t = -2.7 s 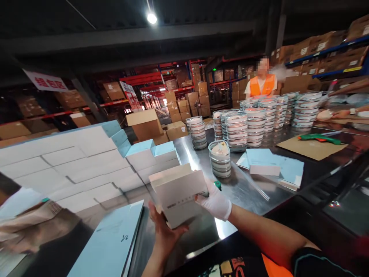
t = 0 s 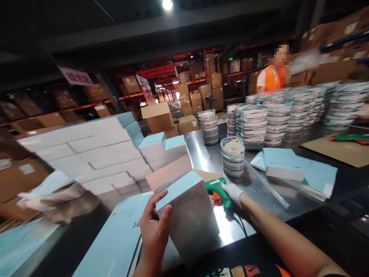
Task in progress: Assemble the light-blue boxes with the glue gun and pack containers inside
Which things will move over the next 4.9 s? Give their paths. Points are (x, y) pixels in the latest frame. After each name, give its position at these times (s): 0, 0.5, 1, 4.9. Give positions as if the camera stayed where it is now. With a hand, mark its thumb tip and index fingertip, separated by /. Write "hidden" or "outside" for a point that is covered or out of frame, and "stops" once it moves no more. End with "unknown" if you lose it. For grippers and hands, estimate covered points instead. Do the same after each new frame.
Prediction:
green glue gun: (219, 190) (229, 215) hidden (229, 182)
light-blue box: (186, 212) (198, 215) (193, 209) (192, 215)
left hand: (169, 200)/(165, 193) (182, 208)/(174, 198) (185, 211)/(190, 202) (183, 214)/(177, 203)
right hand: (219, 177)/(217, 188) (205, 199)/(201, 176) (211, 199)/(202, 197) (221, 204)/(219, 199)

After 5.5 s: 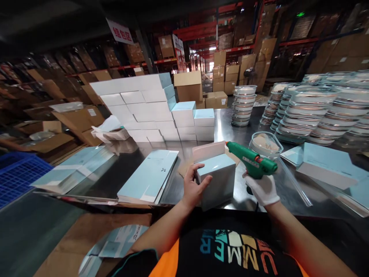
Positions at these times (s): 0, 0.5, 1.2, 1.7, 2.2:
light-blue box: (216, 178) (212, 175) (210, 175) (216, 174) (208, 104)
left hand: (210, 175)/(203, 167) (201, 170)/(198, 161) (208, 179)/(207, 168) (203, 181)/(198, 153) (147, 166)/(134, 163)

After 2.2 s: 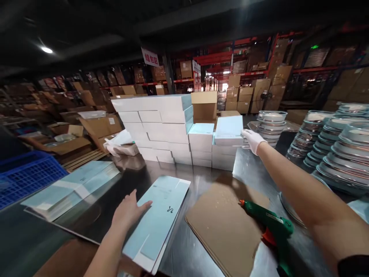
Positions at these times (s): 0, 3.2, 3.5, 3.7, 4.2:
green glue gun: (270, 222) hidden (289, 222) (281, 248) (281, 248)
light-blue box: (159, 217) (250, 257) (247, 267) (250, 268) (260, 267)
left hand: (150, 199)/(135, 192) (251, 264)/(231, 230) (237, 257)/(220, 220) (235, 252)/(221, 217) outside/(232, 238)

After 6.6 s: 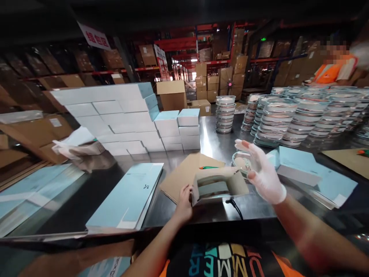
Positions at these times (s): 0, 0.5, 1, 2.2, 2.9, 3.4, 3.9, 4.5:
green glue gun: (212, 168) (212, 168) (212, 168) (235, 174) (228, 171) (225, 169) (220, 179) (220, 179)
light-blue box: (222, 175) (204, 188) (184, 184) (202, 186) (198, 186) stops
right hand: (241, 174)/(238, 145) (218, 174)/(212, 170) (235, 173)/(237, 175) (229, 183)/(228, 182) unknown

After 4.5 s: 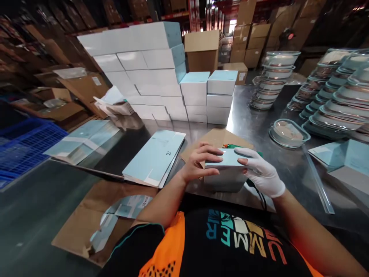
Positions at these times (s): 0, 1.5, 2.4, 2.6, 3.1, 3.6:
light-blue box: (225, 169) (195, 72) stops
stack of lidded glass containers: (272, 80) (272, 80) (272, 80) (272, 80) (272, 83) (304, 102)
left hand: (221, 175)/(223, 161) (200, 166)/(199, 160) (204, 168)/(203, 161) (203, 169)/(204, 161) (204, 168)/(205, 159) (204, 168)/(202, 161)
right hand: (241, 170)/(237, 162) (239, 70)/(240, 76) (271, 123)/(272, 125) (278, 84)/(285, 76) (280, 63)/(280, 70) (307, 62)/(318, 69)

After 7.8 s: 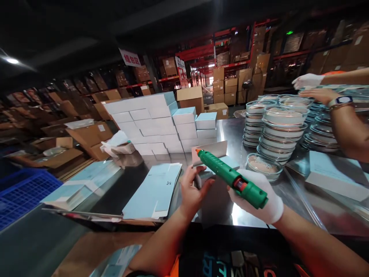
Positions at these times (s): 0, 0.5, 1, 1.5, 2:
green glue gun: (232, 178) (237, 172) (235, 175) (233, 179) (230, 182)
light-blue box: (213, 185) (211, 191) (220, 193) (219, 196) (184, 142)
left hand: (212, 179)/(205, 170) (198, 175)/(194, 169) (208, 185)/(204, 177) (208, 192)/(209, 186) (173, 162)/(155, 147)
right hand: (230, 185)/(232, 188) (234, 166)/(232, 173) (228, 172)/(223, 157) (231, 194)/(222, 182) (258, 171)/(259, 168)

